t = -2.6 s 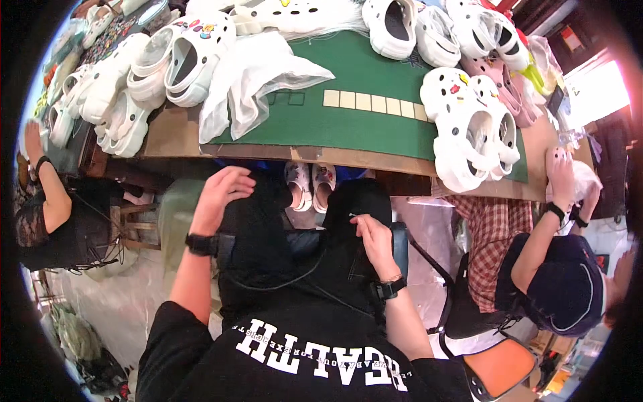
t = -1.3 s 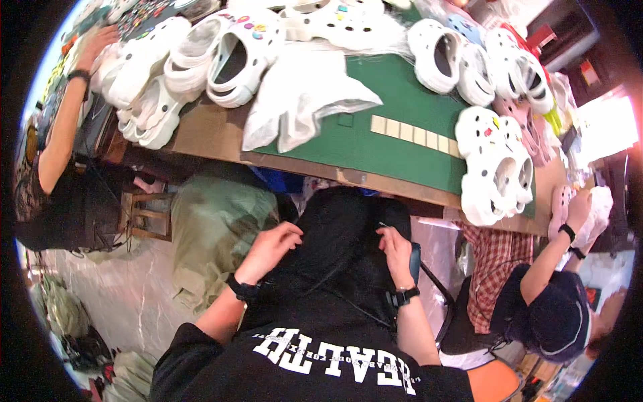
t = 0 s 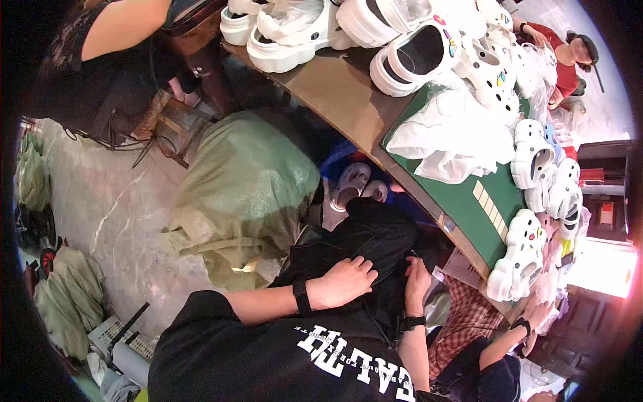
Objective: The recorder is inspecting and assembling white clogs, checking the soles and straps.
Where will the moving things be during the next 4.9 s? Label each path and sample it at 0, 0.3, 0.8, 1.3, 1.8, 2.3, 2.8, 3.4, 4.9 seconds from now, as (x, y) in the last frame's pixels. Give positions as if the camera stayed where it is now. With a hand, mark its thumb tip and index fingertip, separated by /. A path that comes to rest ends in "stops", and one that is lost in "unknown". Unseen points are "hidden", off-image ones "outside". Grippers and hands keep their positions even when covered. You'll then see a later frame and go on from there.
thin plastic tag string: (414, 253) (414, 255) (413, 255) (415, 268) (420, 269) (426, 266) (421, 266) (368, 294) (375, 293)
left hand: (366, 291)/(365, 277) (368, 292)/(366, 278) (359, 282)/(359, 268) (336, 236)/(336, 226) (360, 264)/(361, 255) (362, 268)/(363, 258) (365, 270)/(367, 260) (369, 296)/(368, 292) (372, 297)/(372, 293)
right hand: (416, 259)/(409, 260) (415, 261)/(409, 262) (415, 261)/(409, 261) (416, 275)/(408, 273) (418, 277)/(408, 273) (424, 273)/(413, 268) (423, 277)/(410, 275) (368, 299)/(359, 298) (376, 300)/(366, 298)

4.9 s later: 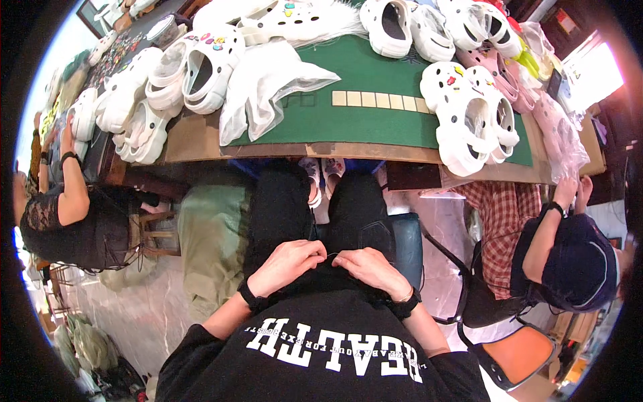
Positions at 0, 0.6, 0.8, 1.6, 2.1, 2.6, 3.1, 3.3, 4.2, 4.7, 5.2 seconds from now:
thin plastic tag string: (331, 254) (322, 258) (330, 253) (332, 239) (333, 242) (312, 242) (306, 243) (311, 254) (328, 233) (322, 255) (320, 246)
left hand: (321, 259)/(321, 256) (313, 264)/(316, 261) (322, 262)/(325, 259) (323, 238)/(326, 239) (317, 239)/(319, 240) (265, 240)/(268, 239) (246, 237)/(249, 236) (249, 239)/(253, 237) (252, 228)/(255, 228) (303, 248)/(304, 246) (301, 249)/(302, 246)
right hand: (339, 260)/(337, 263) (322, 270)/(327, 270) (330, 264)/(335, 267) (335, 247)/(335, 255) (347, 246)/(342, 247) (362, 247)/(358, 248) (374, 251)/(372, 252) (378, 251)/(376, 253) (412, 238)/(411, 238) (334, 251)/(332, 241) (342, 249)/(340, 245)

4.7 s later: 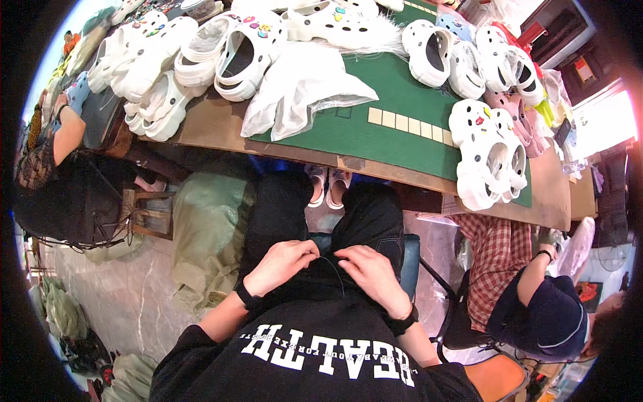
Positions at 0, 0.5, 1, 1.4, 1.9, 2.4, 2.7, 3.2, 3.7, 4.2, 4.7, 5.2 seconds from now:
thin plastic tag string: (332, 265) (330, 256) (332, 261) (327, 261) (343, 260) (331, 259) (329, 255) (361, 240) (352, 239) (380, 247) (429, 224) (465, 205)
translucent plastic bag: (303, 88) (303, 88) (303, 88) (303, 88) (303, 88) (303, 88) (303, 88) (303, 88) (376, 98) (548, 180) (542, 180) (532, 210)
left hand: (313, 256)/(313, 254) (311, 257)/(311, 254) (315, 256)/(317, 254) (317, 263)/(318, 259) (314, 260)/(316, 257) (318, 261)/(321, 257) (317, 253)/(320, 251) (302, 157)/(286, 109) (328, 82)/(343, 78) (516, 168)/(528, 171) (512, 180)/(513, 174) (287, 63)/(288, 56)
right hand: (344, 263)/(342, 254) (352, 262)/(349, 258) (359, 266)/(349, 247) (344, 275)/(337, 258) (374, 262)/(371, 256) (342, 268)/(340, 257) (340, 261)/(338, 254) (378, 237)/(378, 234) (368, 238)/(369, 233) (395, 249)/(394, 247) (445, 238)/(442, 240) (489, 217)/(488, 219)

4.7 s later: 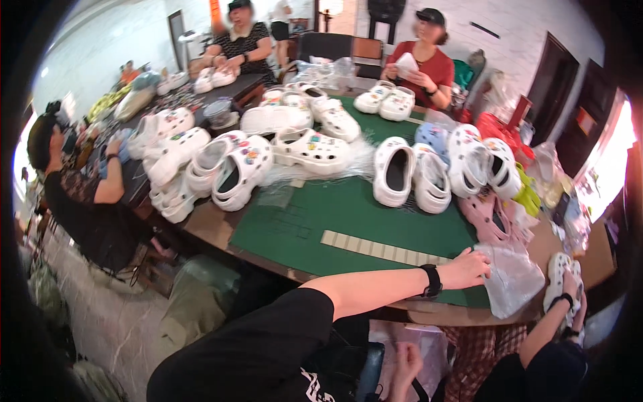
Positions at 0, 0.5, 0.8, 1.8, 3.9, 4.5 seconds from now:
thin plastic tag string: (383, 333) (429, 314) (455, 302) (442, 294) (343, 282) (324, 314)
translucent plastic bag: (510, 277) (486, 315) (486, 315) (486, 315) hidden hidden
white clog with colorful charms: (311, 152) (311, 152) (314, 151) (332, 140) (356, 257) (356, 258)
white clog with paper stuffing: (337, 119) (337, 119) (337, 119) (326, 108) (307, 236) (307, 237)
left hand: (479, 284)/(482, 278) (265, 187)/(267, 181) (282, 154)/(284, 150) (300, 118)/(307, 106) (272, 238)/(278, 225) (244, 268)/(251, 268)
right hand: (402, 346)/(400, 348) (459, 324)/(458, 325) (460, 307)/(459, 311) (452, 298)/(451, 299) (351, 288)/(347, 291) (343, 309)/(338, 312)

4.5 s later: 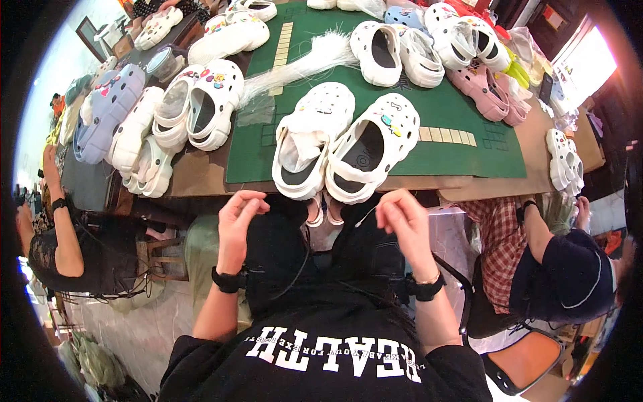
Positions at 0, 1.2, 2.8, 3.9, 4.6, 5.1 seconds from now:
thin plastic tag string: (366, 216) (295, 282) (295, 288) (322, 260) hidden hidden
left hand: (256, 200)/(264, 197) (292, 283)/(293, 276) (292, 290)/(293, 286) (309, 266)/(311, 261) (324, 269)/(321, 266) (309, 265)/(306, 262)
right hand: (385, 204)/(380, 209) (298, 284)/(300, 290) (298, 285)/(300, 290) (333, 260)/(334, 255) (340, 261)/(333, 252) (326, 265)/(327, 262)

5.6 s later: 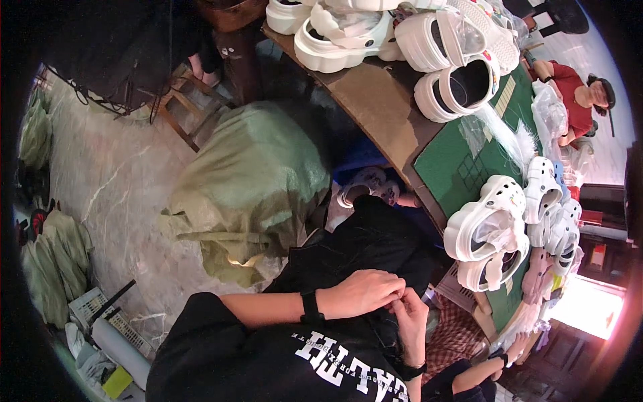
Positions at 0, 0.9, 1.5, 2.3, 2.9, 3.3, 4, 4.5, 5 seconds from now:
thin plastic tag string: hidden (492, 276) hidden hidden (476, 250) (475, 245) (471, 237) (458, 236) (460, 231)
white clog with colorful charms: (494, 261) (499, 256) (508, 255) stops
left hand: (398, 299)/(395, 294) (469, 294)/(480, 271) (484, 279)/(489, 259) (488, 268)/(489, 264) (451, 249)/(450, 247) (452, 240)/(449, 240) (450, 230)/(446, 230) stops
right hand: (393, 299)/(392, 296) (505, 281)/(505, 278) (500, 264)/(492, 264) (498, 263)/(491, 258) (500, 255)/(502, 249) (487, 235)/(497, 232) (492, 246)/(497, 244) (463, 245)/(464, 242) (462, 243)/(464, 240)

